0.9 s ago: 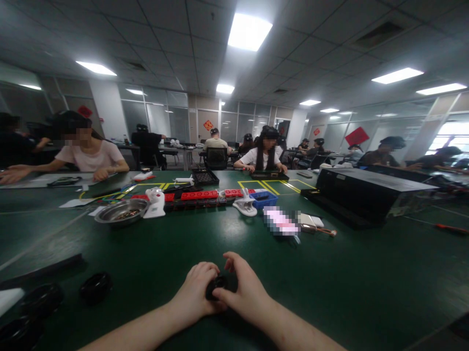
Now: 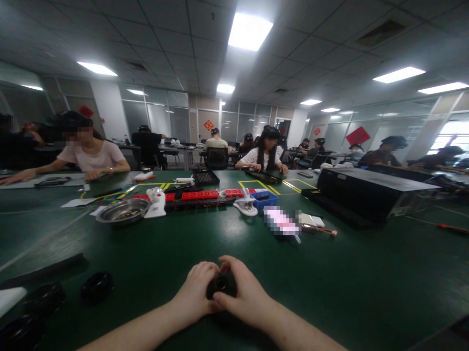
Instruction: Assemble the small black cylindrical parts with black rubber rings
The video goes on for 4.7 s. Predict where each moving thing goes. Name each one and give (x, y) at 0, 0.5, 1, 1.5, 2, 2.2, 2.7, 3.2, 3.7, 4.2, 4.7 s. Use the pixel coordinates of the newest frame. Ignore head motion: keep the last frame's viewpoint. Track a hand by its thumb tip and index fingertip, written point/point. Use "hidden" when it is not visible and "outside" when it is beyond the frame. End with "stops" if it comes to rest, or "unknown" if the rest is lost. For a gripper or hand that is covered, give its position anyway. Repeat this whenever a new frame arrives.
right hand: (222, 299)/(220, 260) (222, 299)/(219, 261) (280, 212)/(280, 206) (272, 212)/(271, 210) (210, 286)/(215, 270) (217, 298)/(211, 268) (225, 296)/(213, 272) (216, 303)/(214, 277) (217, 297)/(216, 272) (215, 300)/(215, 267) (217, 294)/(218, 273)

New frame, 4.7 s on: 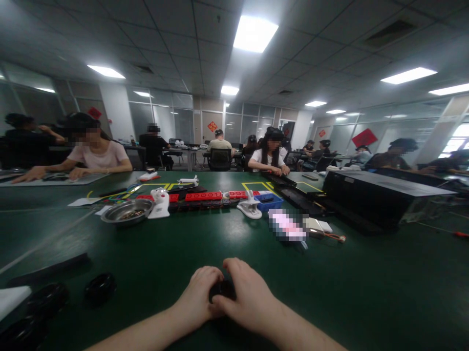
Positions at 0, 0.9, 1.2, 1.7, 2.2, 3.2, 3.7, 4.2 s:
small black cylindrical part: (221, 291) (223, 293) (184, 311) (136, 325) (68, 344) hidden hidden hidden
black rubber ring: (225, 289) (244, 282) (242, 282) (242, 281) (240, 280) hidden hidden (82, 308)
left hand: (225, 306)/(226, 286) (225, 308)/(226, 291) (183, 327)/(189, 307) (95, 335)/(92, 312) (189, 330)/(189, 323) unknown
right hand: (220, 301)/(222, 278) (244, 296)/(242, 275) (241, 301)/(238, 277) (240, 300)/(236, 274) (239, 294)/(229, 264) (229, 275)/(224, 249) (229, 269)/(224, 259) (228, 268)/(223, 266)

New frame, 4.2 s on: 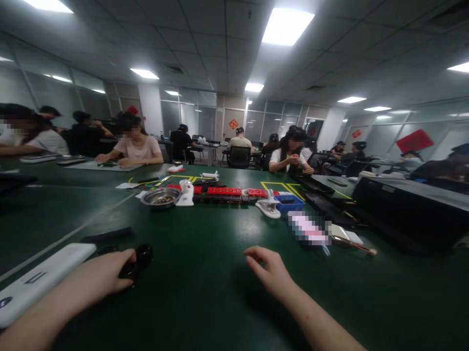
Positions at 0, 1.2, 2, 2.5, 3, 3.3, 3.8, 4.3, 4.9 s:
black rubber ring: (128, 270) hidden hidden hidden (255, 237) (261, 238) hidden hidden (259, 240)
black cylinder with rubber ring: (144, 254) (144, 254) (135, 254) (203, 228) (257, 226) stops
black cylinder with rubber ring: hidden hidden (105, 275) (195, 251) (248, 237) (248, 241) hidden hidden (248, 237)
small black cylindrical part: hidden hidden (112, 257) (194, 234) (248, 227) (247, 229) (249, 226) hidden hidden
black rubber ring: hidden hidden (112, 257) (194, 234) (248, 227) (247, 229) (249, 226) hidden hidden
right hand: (246, 258)/(241, 256) (246, 258)/(241, 262) (127, 261)/(146, 247) (203, 225)/(207, 220) (261, 220)/(261, 218) (268, 221)/(268, 219) (262, 220)/(263, 216) (255, 223)/(256, 218) (264, 220)/(264, 213)

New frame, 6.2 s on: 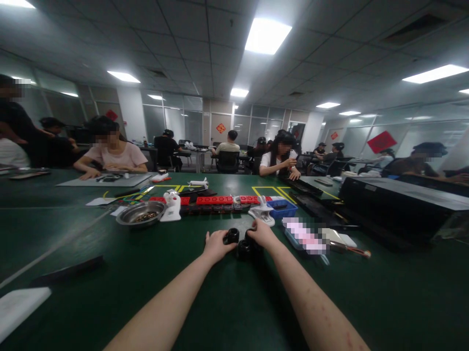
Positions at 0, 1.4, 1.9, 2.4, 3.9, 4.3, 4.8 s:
small black cylindrical part: hidden (226, 327) (225, 347) (224, 329) (222, 332) stops
black rubber ring: hidden (226, 327) (225, 347) (226, 329) (224, 332) stops
right hand: (248, 227)/(249, 225) outside/(228, 323) outside/(215, 335) outside/(218, 299) outside/(217, 296) outside/(215, 298) outside/(216, 304)

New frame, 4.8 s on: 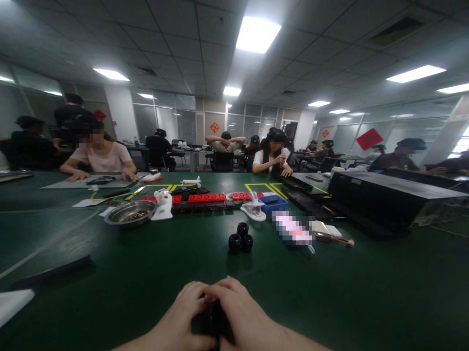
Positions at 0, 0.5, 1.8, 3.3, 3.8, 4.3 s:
black rubber ring: (213, 321) (214, 320) (239, 287) (246, 298) stops
right hand: (216, 344)/(204, 293) (217, 344)/(206, 296) (236, 301)/(218, 274) (246, 327)/(242, 293) (243, 328)/(241, 291) (249, 321)/(239, 290)

